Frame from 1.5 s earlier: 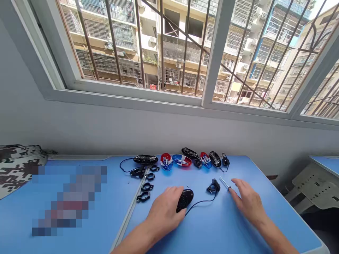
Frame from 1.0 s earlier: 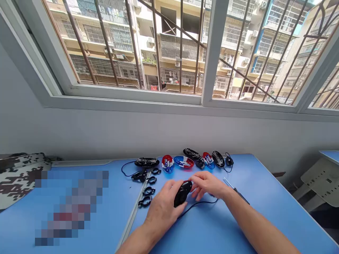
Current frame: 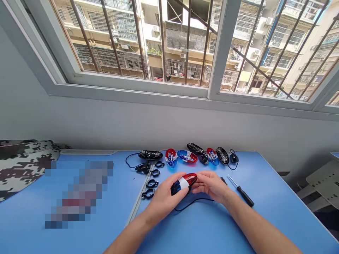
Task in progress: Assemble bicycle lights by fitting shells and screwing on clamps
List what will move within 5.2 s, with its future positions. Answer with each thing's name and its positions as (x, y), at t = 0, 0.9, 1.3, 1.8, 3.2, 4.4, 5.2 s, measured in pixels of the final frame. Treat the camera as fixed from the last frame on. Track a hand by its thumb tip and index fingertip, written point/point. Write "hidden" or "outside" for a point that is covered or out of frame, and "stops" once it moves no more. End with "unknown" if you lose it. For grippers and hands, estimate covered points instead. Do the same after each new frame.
black oval bicycle light base with batteries and wired button: (184, 188) (183, 187) (182, 187) (184, 187) (187, 188) (206, 196) (203, 211)
red, white and blue oval light shell: (184, 182) (183, 181) (183, 180) (182, 181) (181, 175) (178, 178) (184, 169)
left hand: (186, 187)/(188, 175) (186, 186)/(189, 173) (186, 186)/(189, 174) (188, 187)/(190, 177) (186, 176)/(189, 172) (181, 170)/(181, 175) (183, 166)/(184, 161)
right hand: (194, 174)/(189, 178) (195, 177)/(193, 178) (194, 176)/(195, 178) (193, 176)/(191, 174) (195, 181)/(191, 174) (216, 189)/(209, 181) (215, 204)/(207, 193)

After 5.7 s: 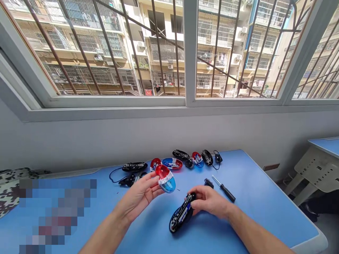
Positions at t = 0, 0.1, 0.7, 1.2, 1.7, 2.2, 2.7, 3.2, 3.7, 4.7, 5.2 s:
black oval bicycle light base with batteries and wired button: (182, 213) (183, 213) (185, 214) (184, 214) (184, 214) (184, 214) (184, 214) (184, 215) (189, 216) (185, 206) (182, 201)
red, white and blue oval light shell: (165, 179) (164, 180) (153, 183) (166, 194) (182, 189) (229, 152) (228, 156) (227, 157) (218, 155) stops
left hand: (165, 178)/(166, 172) (164, 178)/(166, 172) (154, 182)/(154, 176) (168, 190)/(168, 185) (183, 187)/(182, 182) (176, 200)/(175, 184) unknown
right hand: (189, 209)/(187, 197) (189, 210)/(187, 196) (194, 213)/(189, 198) (197, 198)/(193, 185) (188, 200)/(183, 184) (228, 158)/(229, 150) (228, 160)/(230, 152) (228, 161)/(232, 151) (221, 163)/(217, 159) (200, 200)/(187, 186) (190, 207)/(186, 186)

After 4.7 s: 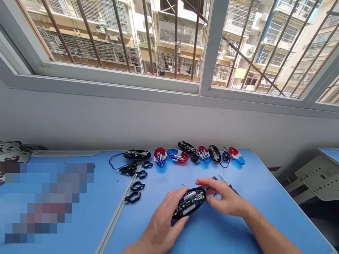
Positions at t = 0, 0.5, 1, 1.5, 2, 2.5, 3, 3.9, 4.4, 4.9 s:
black oval bicycle light base with batteries and wired button: (190, 202) (187, 197) (186, 196) (185, 194) (187, 197) (186, 197) (186, 197) (175, 183) (176, 184) (177, 186)
small metal screw: hidden hidden hidden hidden hidden hidden (202, 190) (221, 163) hidden hidden
left hand: (183, 213)/(189, 189) (183, 208)/(185, 185) (185, 207)/(187, 188) (180, 207)/(186, 185) (182, 210)/(188, 188) (183, 211)/(188, 191) (185, 210)/(188, 190) (176, 186)/(176, 180) unknown
right hand: (209, 200)/(195, 182) (199, 206)/(194, 183) (200, 200)/(195, 182) (200, 189)/(194, 186) (201, 188)/(202, 191) (201, 187)/(202, 190) (202, 187)/(203, 190) (221, 162)/(221, 159) (235, 149)/(237, 147) (234, 150)/(235, 150)

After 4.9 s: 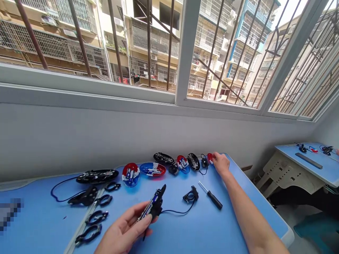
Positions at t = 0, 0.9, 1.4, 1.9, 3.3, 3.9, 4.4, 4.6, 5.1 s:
black oval bicycle light base with batteries and wired button: (153, 207) (148, 210) (148, 208) (151, 210) (151, 211) (159, 215) (162, 218) (162, 216) (160, 212)
small metal screw: hidden hidden (172, 185) (217, 155) hidden hidden hidden hidden hidden
left hand: (152, 212)/(151, 203) (153, 217)/(154, 201) (154, 214)/(150, 201) (156, 216)/(150, 202) (153, 222)/(154, 202) (152, 230)/(161, 203) (149, 238)/(161, 202) (148, 234)/(158, 198) (155, 232)/(159, 206)
right hand: (212, 156)/(213, 156) (163, 200)/(164, 201) (173, 186)/(172, 189) (217, 154)/(218, 153) (203, 160)/(200, 160) (173, 217)/(162, 200) (174, 227)/(163, 206) (173, 224)/(164, 208) (173, 212)/(166, 196)

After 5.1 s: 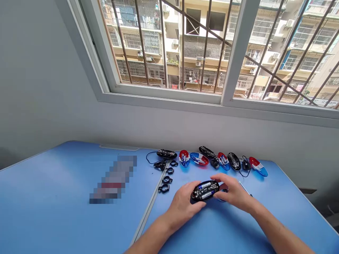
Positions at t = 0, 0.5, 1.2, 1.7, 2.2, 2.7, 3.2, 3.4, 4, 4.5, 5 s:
black oval bicycle light base with batteries and wired button: (205, 190) (207, 187) (211, 199) (194, 180) (195, 184) (197, 188) (204, 196) (204, 198) (203, 204) (200, 204) (203, 205)
left hand: (202, 204)/(204, 186) (205, 206)/(210, 189) (208, 192)/(213, 188) (184, 169)/(195, 174) (187, 173)/(195, 179) (191, 175)/(198, 182) (197, 199)/(198, 178) (196, 207)/(201, 181) (199, 214)/(204, 199) (201, 214)/(206, 200) (203, 215)/(207, 199)
right hand: (215, 195)/(210, 180) (214, 179)/(212, 171) (208, 185)/(204, 176) (212, 203)/(205, 196) (228, 209)/(216, 208) (226, 216)/(217, 200) (207, 210)/(203, 189) (207, 212)/(204, 195) (207, 218)/(197, 196) (210, 204)/(197, 203) (209, 200)/(197, 204)

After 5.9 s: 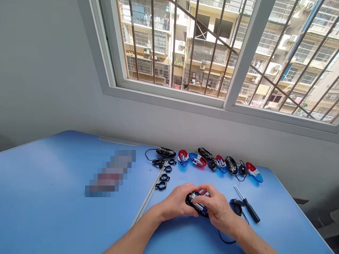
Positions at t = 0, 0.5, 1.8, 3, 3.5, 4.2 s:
black oval bicycle light base with batteries and wired button: (199, 204) (201, 202) (197, 196) (194, 197) (195, 198) (194, 201)
left hand: (199, 216)/(202, 202) (194, 210)/(201, 196) (197, 188)/(197, 185) (198, 190)/(198, 180) (199, 192)/(197, 176) (199, 197)/(198, 176)
right hand: (205, 202)/(193, 205) (208, 215)/(201, 198) (196, 216)/(198, 187) (204, 203)/(196, 189) (206, 199)/(196, 188) (206, 196)/(200, 195)

